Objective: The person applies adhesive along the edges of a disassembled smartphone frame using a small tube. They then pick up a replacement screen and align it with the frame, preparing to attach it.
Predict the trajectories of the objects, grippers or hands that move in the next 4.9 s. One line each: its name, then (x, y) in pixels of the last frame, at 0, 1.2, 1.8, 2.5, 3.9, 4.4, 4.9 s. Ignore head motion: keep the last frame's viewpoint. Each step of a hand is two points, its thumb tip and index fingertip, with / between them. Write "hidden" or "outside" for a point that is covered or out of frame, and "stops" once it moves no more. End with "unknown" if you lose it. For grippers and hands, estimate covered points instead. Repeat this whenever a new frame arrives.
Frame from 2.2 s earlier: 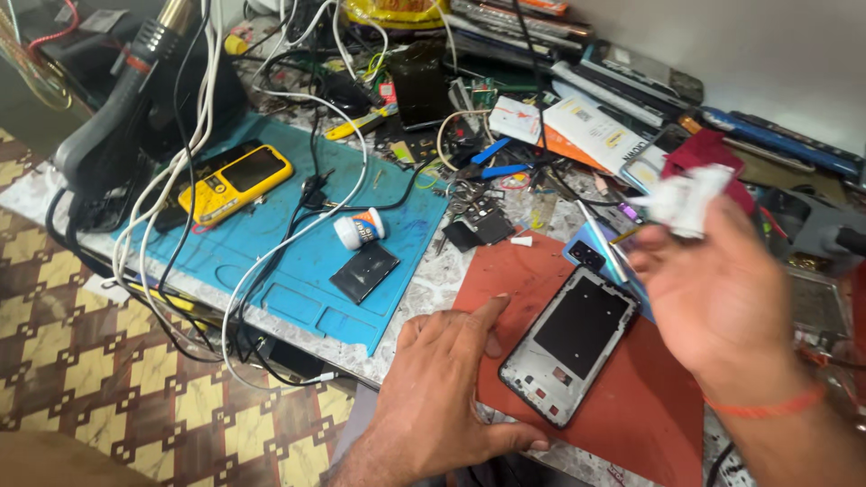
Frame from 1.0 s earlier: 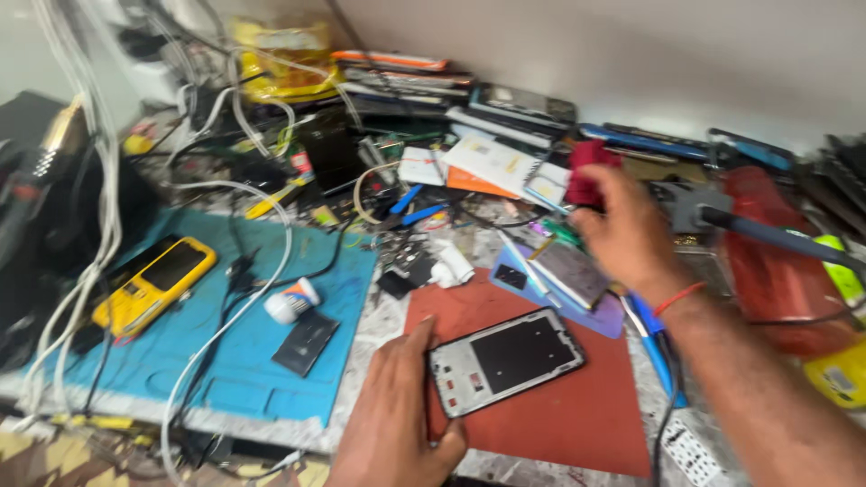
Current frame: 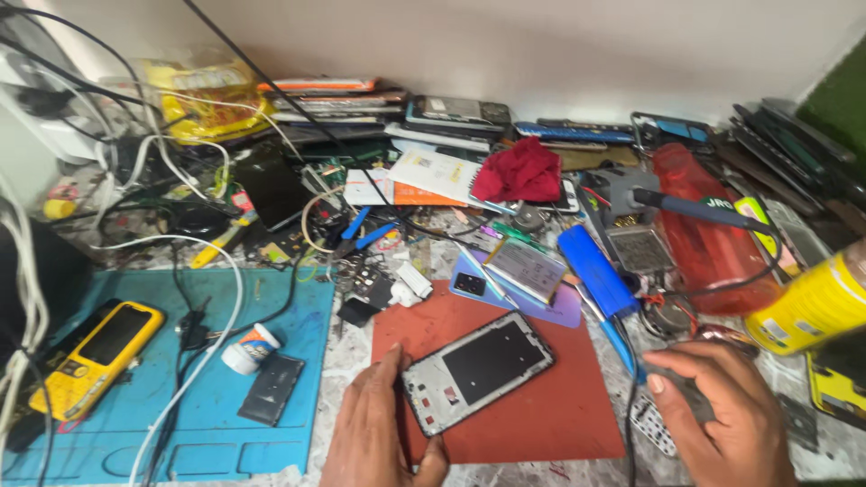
disassembled smartphone frame: (478, 372) (444, 362) (427, 371) stops
red cloth: (518, 172) (555, 92) (561, 112) stops
white Crown box: (438, 176) (433, 167) (446, 140) (455, 126) (458, 134) stops
replacement screen with green backing: hidden hidden (475, 179) (475, 179) (440, 171) (506, 386) (531, 408)
HD+ printed protective film: hidden hidden (475, 179) (475, 179) (440, 171) (506, 386) (531, 408)
left hand: (430, 440)/(387, 348) (432, 438)/(389, 346) (429, 439)/(389, 346) (439, 429)/(396, 343) (441, 439)/(390, 344) (446, 417)/(426, 377) (303, 427)/(334, 405)
right hand: (656, 382)/(653, 356) (483, 186)/(482, 119) (485, 158)/(486, 145) (498, 133)/(497, 122) (466, 169)/(465, 159) (527, 417)/(533, 386) (561, 420)/(565, 419)

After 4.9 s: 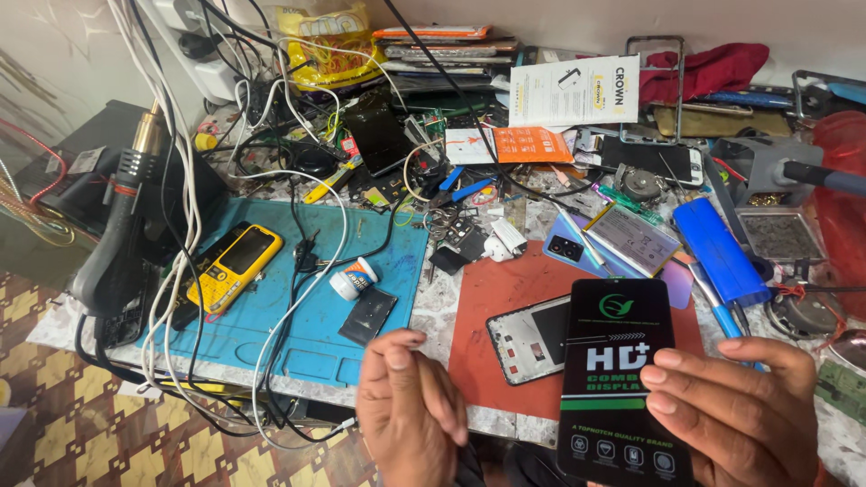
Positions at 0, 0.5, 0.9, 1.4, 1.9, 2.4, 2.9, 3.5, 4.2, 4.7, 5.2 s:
replacement screen with green backing: (621, 381) (564, 381) (593, 392) (590, 401) (559, 382) (561, 387) (539, 359) (505, 335) (671, 338) (772, 342) (653, 422)
HD+ printed protective film: (621, 381) (564, 381) (593, 392) (590, 400) (564, 393) (564, 399) (562, 420) hidden hidden hidden hidden
left hand: (399, 354)/(428, 340) (488, 338)/(567, 339) (520, 367)/(614, 347) (519, 368)/(610, 345) (491, 351)/(533, 317) (492, 357)/(522, 321) (470, 337)/(584, 335) (436, 323)/(528, 284) (563, 363)/(548, 283) (492, 366)/(548, 327) (577, 331)/(589, 318)
right hand: (654, 400)/(661, 399) (605, 416)/(600, 424) (653, 329)/(633, 292) (610, 324)/(609, 310) (586, 377)/(590, 361) (586, 364)/(591, 349) outside/(634, 476) outside/(667, 432) (685, 424)/(615, 316) (716, 392)/(786, 281) (658, 407)/(710, 374)

